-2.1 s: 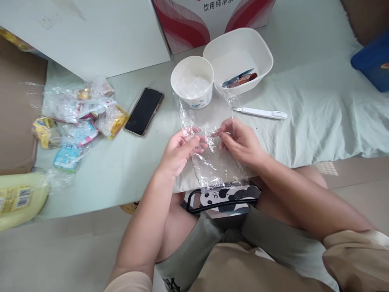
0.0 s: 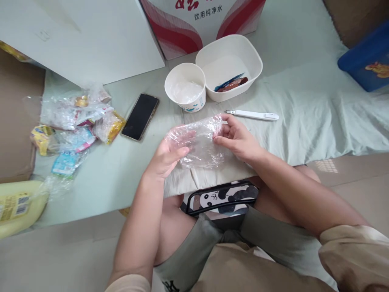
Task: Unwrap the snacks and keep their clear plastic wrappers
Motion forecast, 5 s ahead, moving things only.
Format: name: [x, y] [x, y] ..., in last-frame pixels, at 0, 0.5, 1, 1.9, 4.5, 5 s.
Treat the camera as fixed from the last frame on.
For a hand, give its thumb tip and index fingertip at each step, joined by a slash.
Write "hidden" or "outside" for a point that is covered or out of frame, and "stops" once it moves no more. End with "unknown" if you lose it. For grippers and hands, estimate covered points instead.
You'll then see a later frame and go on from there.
clear plastic wrap sheet: [196, 142] [197, 137] [202, 144] [207, 134] hidden hidden
yellow snack packet: [110, 127] [110, 127] [110, 127] [110, 127] [96, 134] [110, 149]
clear plastic wrap sheet: [108, 126] [108, 126] [108, 126] [108, 126] [95, 135] [105, 148]
left hand: [192, 149]/[187, 130] [192, 144]/[194, 140] [173, 138]/[177, 144] [213, 152]/[202, 126] [189, 147]/[189, 138] [181, 152]/[188, 154]
right hand: [212, 139]/[213, 120] [210, 137]/[216, 136] [226, 126]/[220, 135] [219, 152]/[225, 151] [106, 132]/[102, 127] [153, 140]/[138, 120]

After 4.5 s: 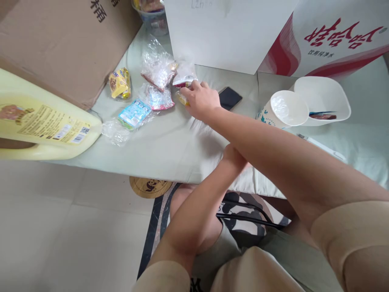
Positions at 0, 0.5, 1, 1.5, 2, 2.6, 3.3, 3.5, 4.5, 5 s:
yellow snack packet: [184, 97] [290, 115] [330, 144] [314, 139] [293, 136] [286, 137] [310, 148] [307, 145] [301, 155] [302, 164]
clear plastic wrap sheet: [183, 98] [289, 113] [331, 144] [320, 141] [300, 138] [293, 138] [315, 144] [317, 147] [298, 161] [306, 163]
white utility knife: [322, 148] [322, 148] [322, 148] [323, 143] [308, 143] [309, 161] [326, 151] stops
left hand: [257, 147]/[257, 139] [261, 147]/[261, 152] [326, 169]/[309, 149] [296, 142]/[282, 135] [274, 148]/[267, 122] [269, 145]/[259, 120] [281, 128]/[270, 129] [264, 128]/[256, 126] [260, 130]/[251, 126] [286, 146]/[267, 149]
right hand: [185, 100]/[182, 95] [292, 125]/[292, 103] [300, 168]/[315, 150] [326, 151]/[325, 140] [318, 150]/[304, 146] [316, 160]/[305, 161] [299, 162]/[294, 155] [315, 156]/[312, 155] [295, 178]/[281, 176] [290, 168]/[284, 157]

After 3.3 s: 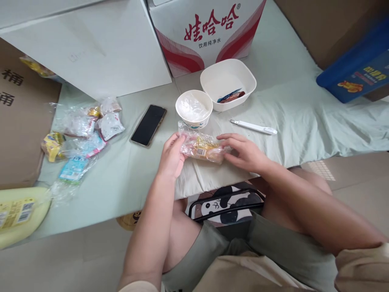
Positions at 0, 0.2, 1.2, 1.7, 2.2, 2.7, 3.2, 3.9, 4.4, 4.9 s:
yellow snack packet: [204, 148] [203, 145] [207, 154] [214, 160] [265, 77] [246, 75] [240, 80] stops
clear plastic wrap sheet: [199, 146] [208, 145] [193, 166] [200, 165] [203, 160] [202, 158] [203, 159] [201, 161] [203, 158] [210, 164]
left hand: [187, 135]/[187, 136] [181, 137]/[178, 136] [167, 146]/[166, 142] [193, 151]/[189, 155] [178, 143]/[176, 147] [175, 143]/[175, 149] [175, 144]/[174, 149] [176, 143]/[175, 148] [186, 160]/[180, 139] [169, 140]/[166, 136]
right hand: [225, 153]/[219, 149] [237, 141]/[234, 141] [227, 169]/[222, 169] [223, 161]/[214, 153] [257, 99]/[256, 86] [245, 77]/[252, 74] unknown

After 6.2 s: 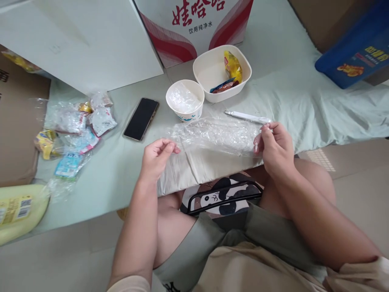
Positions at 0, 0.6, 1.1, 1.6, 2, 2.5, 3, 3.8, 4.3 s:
clear plastic wrap sheet: [216, 136] [204, 148] [206, 149] [206, 149] [210, 158] [197, 166] [198, 143] [197, 151] [198, 147]
left hand: [177, 145]/[173, 145] [167, 145]/[162, 139] [169, 145]/[167, 149] [173, 141]/[171, 131] [183, 142]/[181, 132] [180, 149]/[175, 137] [194, 144]/[193, 136] [182, 132]/[179, 133] [184, 135]/[181, 135]
right hand: [261, 125]/[261, 132] [244, 130]/[247, 134] [248, 132]/[248, 128] [243, 140]/[241, 130] [249, 157]/[243, 141] [204, 157]/[204, 154] [205, 134]/[207, 131] [209, 130]/[206, 130] [213, 128]/[207, 121]

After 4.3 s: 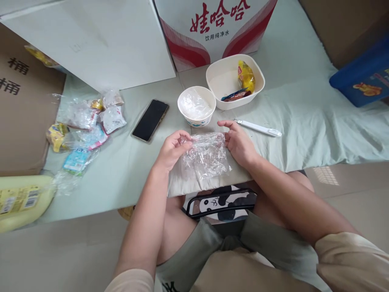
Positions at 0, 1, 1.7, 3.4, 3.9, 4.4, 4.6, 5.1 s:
clear plastic wrap sheet: [205, 154] [207, 145] [210, 137] hidden hidden hidden hidden hidden
white chocolate pie packet: [113, 119] [113, 119] [113, 119] [113, 119] [116, 124] [212, 138] [211, 138] [198, 138]
clear plastic wrap sheet: [113, 119] [113, 119] [113, 119] [113, 119] [116, 124] [211, 136] [211, 138] [199, 138]
left hand: [193, 141]/[189, 141] [188, 140]/[185, 140] [207, 149]/[200, 136] [197, 153]/[198, 155] [197, 154]/[197, 146] [193, 148]/[198, 147] [196, 138]/[203, 135] [201, 147]/[192, 128]
right hand: [222, 136]/[217, 129] [224, 137]/[219, 136] [217, 144]/[222, 146] [144, 132]/[136, 122] [118, 133]/[111, 123] [222, 147]/[218, 132] [219, 155]/[213, 145] [253, 130]/[255, 119]

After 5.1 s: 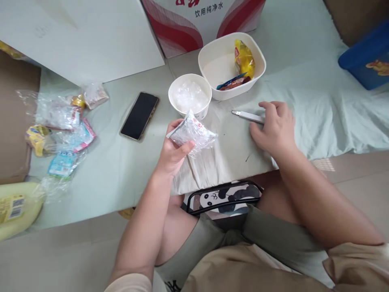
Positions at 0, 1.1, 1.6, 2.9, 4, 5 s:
white utility knife: [254, 118] [208, 146] [227, 129] [204, 147] stops
white chocolate pie packet: [191, 134] [172, 124] [197, 140] [199, 142] [206, 148] [252, 131]
clear plastic wrap sheet: [193, 135] [174, 126] [204, 144] [199, 141] [208, 167] [213, 166]
left hand: [194, 145]/[184, 123] [180, 140]/[162, 118] [199, 153]/[189, 135] [173, 146]/[171, 132] [193, 162]/[191, 146] [176, 134]/[177, 138]
right hand: [253, 123]/[255, 109] [210, 150]/[205, 150] [233, 130]/[226, 126] [236, 132]/[230, 122] [226, 151]/[219, 127] [256, 147]/[234, 120]

